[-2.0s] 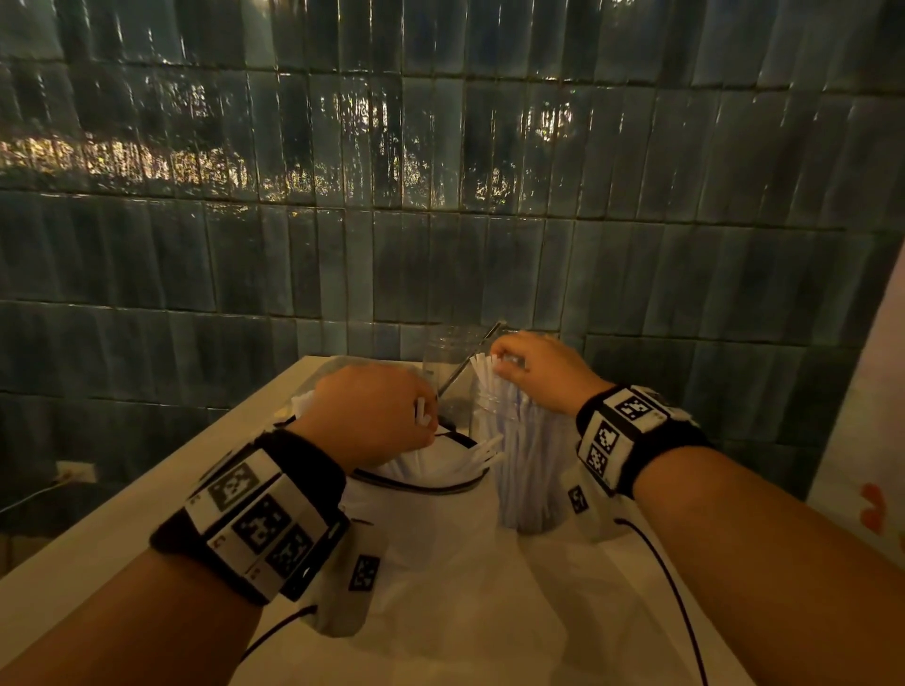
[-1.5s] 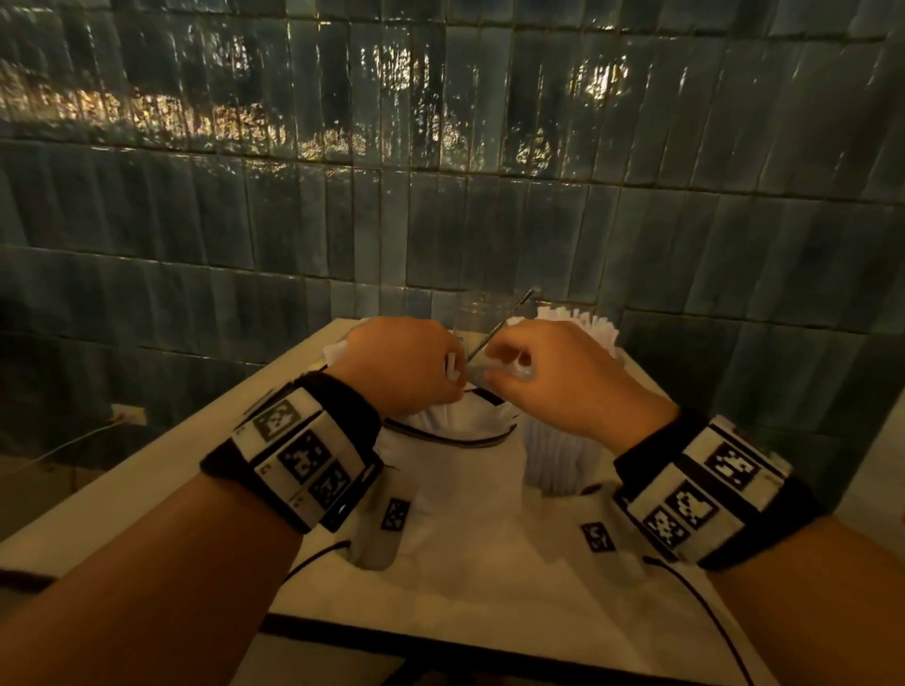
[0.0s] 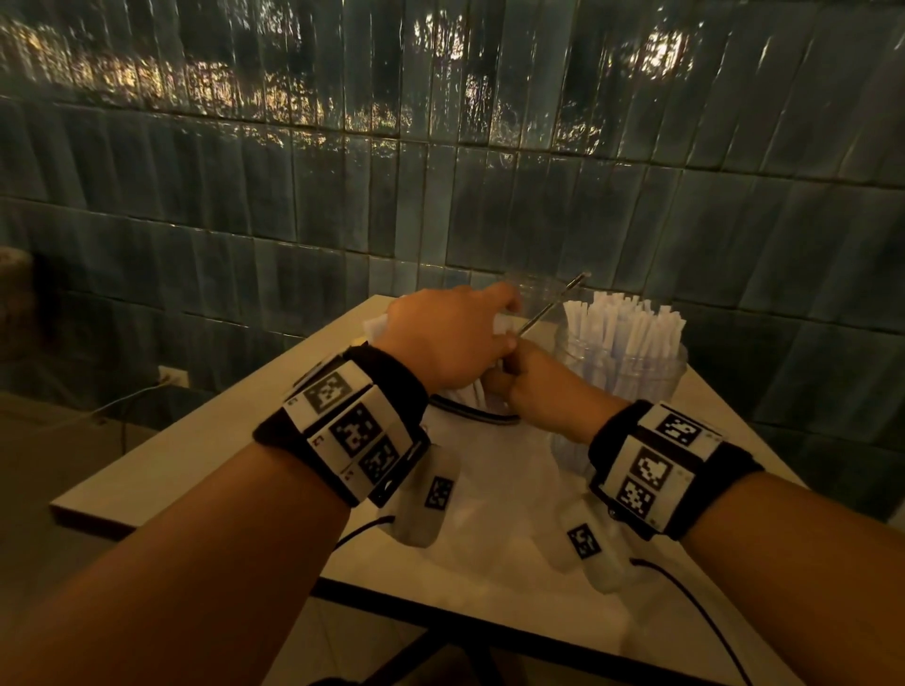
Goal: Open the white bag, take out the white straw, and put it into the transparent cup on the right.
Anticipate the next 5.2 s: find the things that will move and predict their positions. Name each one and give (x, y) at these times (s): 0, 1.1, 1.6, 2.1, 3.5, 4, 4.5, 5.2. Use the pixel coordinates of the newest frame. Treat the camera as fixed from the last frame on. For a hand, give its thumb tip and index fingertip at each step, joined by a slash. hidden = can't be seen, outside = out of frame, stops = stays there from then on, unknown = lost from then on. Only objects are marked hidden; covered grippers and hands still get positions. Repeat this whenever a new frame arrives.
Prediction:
white bag with black trim: (478, 467) (491, 475) (505, 466) (511, 465) (510, 463) (511, 467) (506, 466) (513, 469)
bunch of white straws: hidden (529, 361) (566, 335) (636, 239) (613, 362) hidden hidden hidden
left hand: (514, 335)/(516, 305) (521, 358)/(511, 346) (512, 352)/(503, 359) (531, 354)/(520, 363) (527, 351)/(519, 361) stops
right hand: (476, 371)/(471, 362) (492, 392)/(487, 365) (535, 312)/(536, 323) (617, 179)/(626, 183) (604, 263)/(625, 213) (594, 295)/(617, 239) (585, 300)/(578, 290) (573, 308)/(585, 300)

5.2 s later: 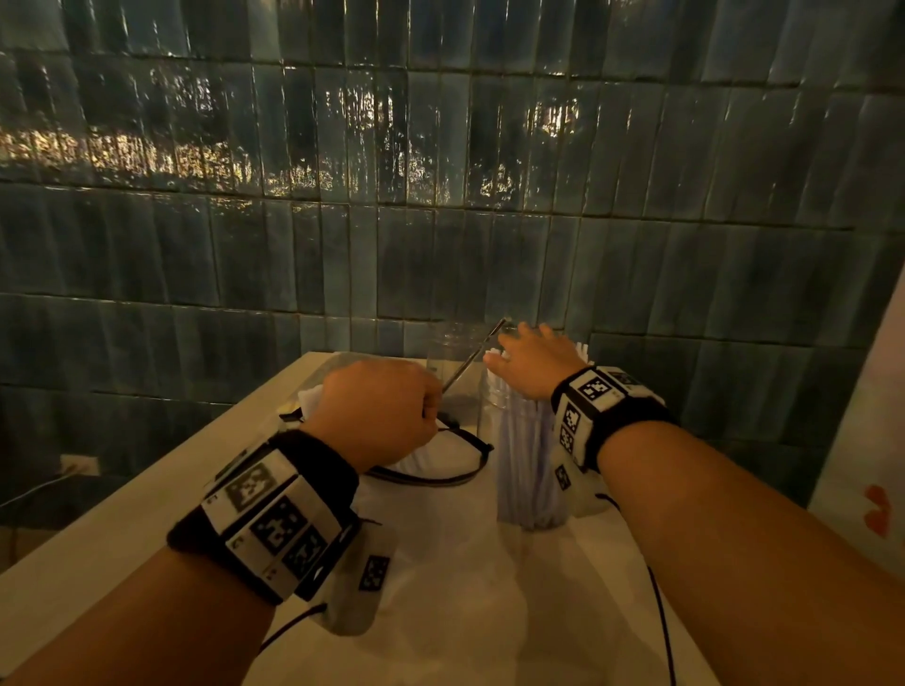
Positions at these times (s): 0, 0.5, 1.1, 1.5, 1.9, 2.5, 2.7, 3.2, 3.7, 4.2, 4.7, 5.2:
white bag with black trim: (431, 529) (428, 530) (423, 524) (416, 538) (422, 543) (431, 539) (433, 544) (443, 539) stops
bunch of white straws: hidden hidden hidden hidden hidden (471, 420) (469, 429) (483, 419) (514, 344) (538, 307) (522, 373) (516, 396)
left hand: (433, 407)/(423, 420) (431, 409)/(424, 421) (431, 400)/(424, 410) (425, 400)/(420, 404) (443, 407)/(434, 405) (449, 415)/(443, 400) (443, 405)/(440, 406) (444, 403)/(441, 402) (476, 420)/(439, 429) (465, 420)/(438, 431) stops
right hand: (485, 356)/(499, 346) (492, 352)/(489, 348) (428, 454)/(445, 451) (379, 472)/(405, 460) (393, 456)/(398, 447) (446, 452)/(439, 429) (442, 468)/(438, 443) (448, 459)/(452, 435) (483, 328)/(493, 322) (507, 301)/(514, 294) (490, 364)/(496, 351) (499, 326)/(542, 261)

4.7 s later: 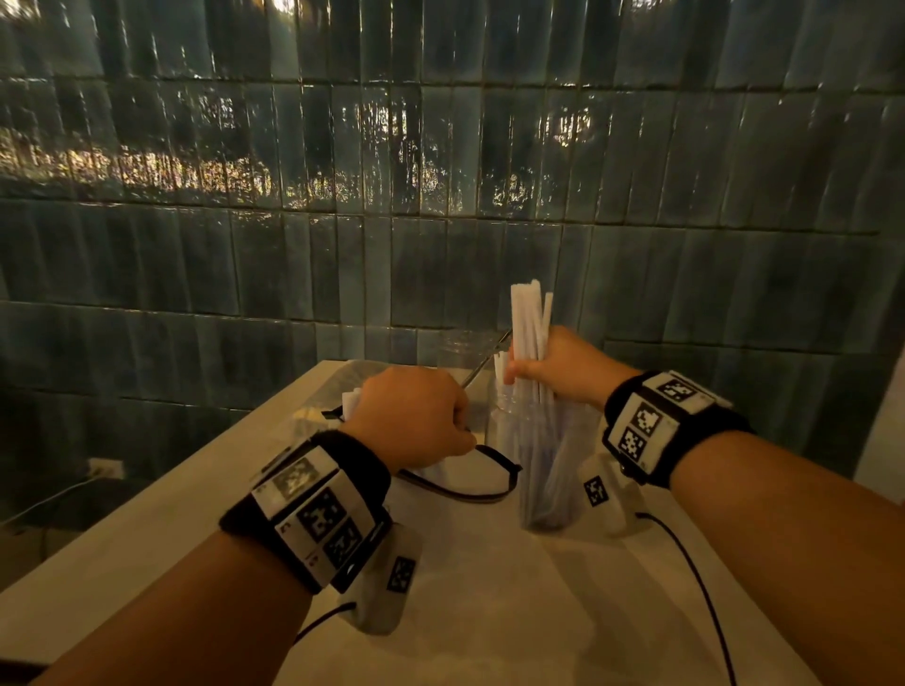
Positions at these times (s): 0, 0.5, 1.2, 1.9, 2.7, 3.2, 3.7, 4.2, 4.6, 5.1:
white bag with black trim: (452, 542) (455, 540) (454, 541) (452, 543) (452, 540) (449, 537) (434, 537) (435, 551) (451, 548) (492, 556)
bunch of white straws: (532, 382) (526, 404) hidden hidden hidden hidden hidden hidden hidden hidden
left hand: (476, 427)/(449, 436) (476, 427)/(449, 437) (472, 429)/(446, 438) (471, 428)/(441, 436) (470, 425)/(442, 434) (468, 424)/(438, 432) (446, 402)/(434, 412) (455, 399)/(458, 403) (487, 406)/(489, 407) (566, 411)/(536, 392)
right hand: (499, 373)/(505, 359) (508, 335)/(551, 270) (513, 326)/(518, 294) (500, 366)/(505, 377) (508, 371)/(512, 365) (511, 326)/(491, 316) (434, 471)/(436, 461) (376, 471)/(377, 421) (415, 461)/(422, 400) (470, 458)/(477, 399)

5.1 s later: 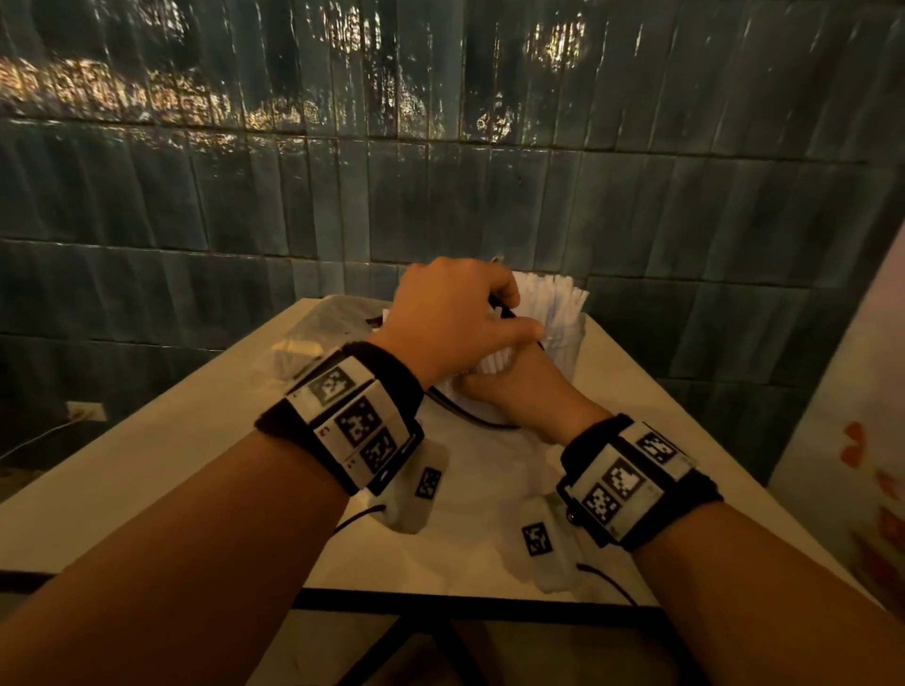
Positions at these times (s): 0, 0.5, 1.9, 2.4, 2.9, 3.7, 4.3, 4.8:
bunch of white straws: (491, 362) (479, 345) (530, 348) (565, 215) (529, 298) (503, 329) hidden hidden
left hand: (548, 325)/(519, 309) (514, 379)/(525, 296) (474, 333)/(447, 345) (477, 352)/(454, 353) (475, 346)/(451, 351) (470, 345)/(447, 352) stops
right hand: (452, 376)/(459, 317) (436, 387)/(436, 342) (487, 362)/(486, 370) (537, 188)/(540, 193) (498, 275)/(504, 278) (500, 270)/(507, 285) (493, 292)/(492, 290) (480, 292)/(477, 287)

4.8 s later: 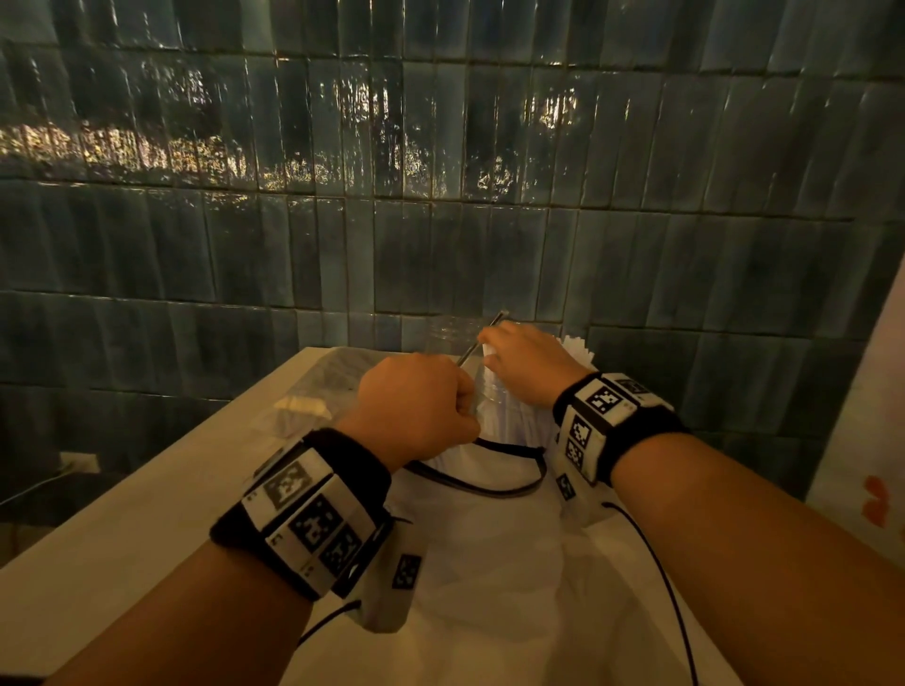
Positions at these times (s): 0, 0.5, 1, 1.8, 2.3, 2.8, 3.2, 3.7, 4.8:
white bag with black trim: (475, 540) (476, 537) (469, 546) (461, 557) (467, 557) stops
bunch of white straws: hidden hidden hidden (481, 424) (497, 438) (527, 389) (553, 289) (569, 272) (523, 366)
left hand: (469, 414)/(449, 421) (468, 404)/(443, 415) (483, 413)/(460, 402) (513, 450)/(483, 348) (479, 422)/(466, 403) (486, 400)/(446, 429) (469, 426)/(451, 427) (467, 425)/(452, 425) (462, 430)/(450, 429)
right hand: (483, 352)/(480, 346) (477, 374)/(473, 376) (441, 475)/(461, 469) (445, 469)/(439, 459) (465, 477)/(464, 445) (479, 406)/(486, 390) (511, 309)/(523, 298) (522, 281)/(534, 275) (495, 330)/(531, 273)

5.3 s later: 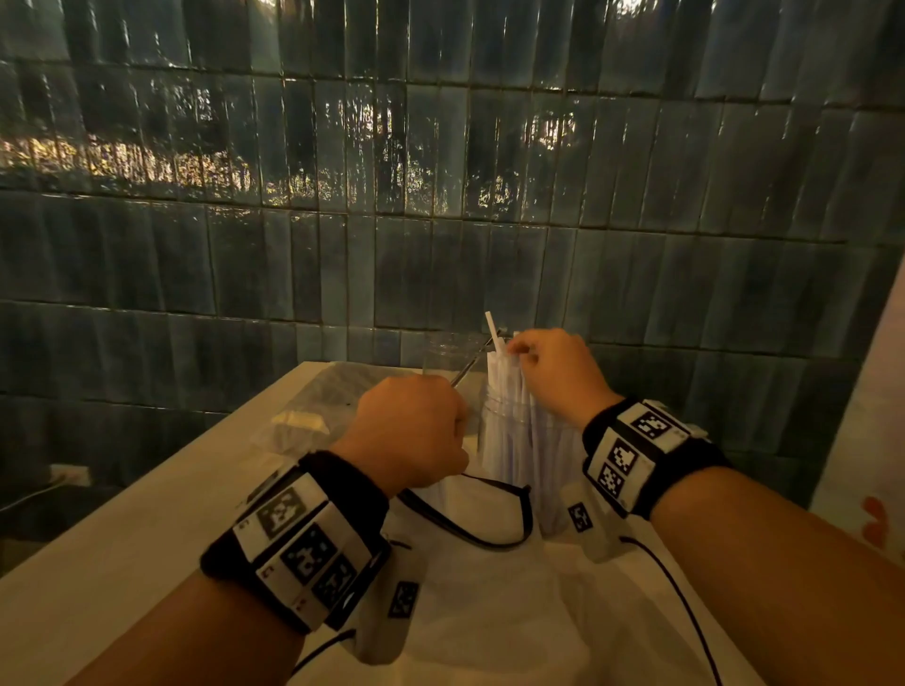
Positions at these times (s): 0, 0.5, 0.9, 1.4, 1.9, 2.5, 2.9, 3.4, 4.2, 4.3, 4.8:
white bag with black trim: (467, 573) (470, 576) (466, 573) (468, 575) (467, 577) (467, 572) (457, 582) (445, 586) (446, 579) (448, 576) (448, 569)
bunch of white straws: hidden hidden hidden hidden hidden hidden hidden hidden (460, 454) (465, 456) (495, 454)
left hand: (461, 447)/(450, 449) (462, 449)/(451, 449) (458, 447)/(447, 448) (460, 447)/(449, 450) (458, 451)/(445, 450) (454, 445)/(435, 447) (460, 453)/(461, 433) (453, 461)/(474, 379) (456, 456)/(453, 393) (451, 448)/(451, 400) (430, 416)/(434, 424)
right hand: (519, 346)/(504, 343) (480, 335)/(480, 298) (495, 364)/(497, 360) (484, 369)/(485, 356) (485, 362)/(490, 355) (459, 454)/(468, 461) (420, 518)/(427, 485) (389, 494)/(392, 457) (427, 496)/(421, 451) (428, 498)/(426, 460) (453, 502)/(458, 492)

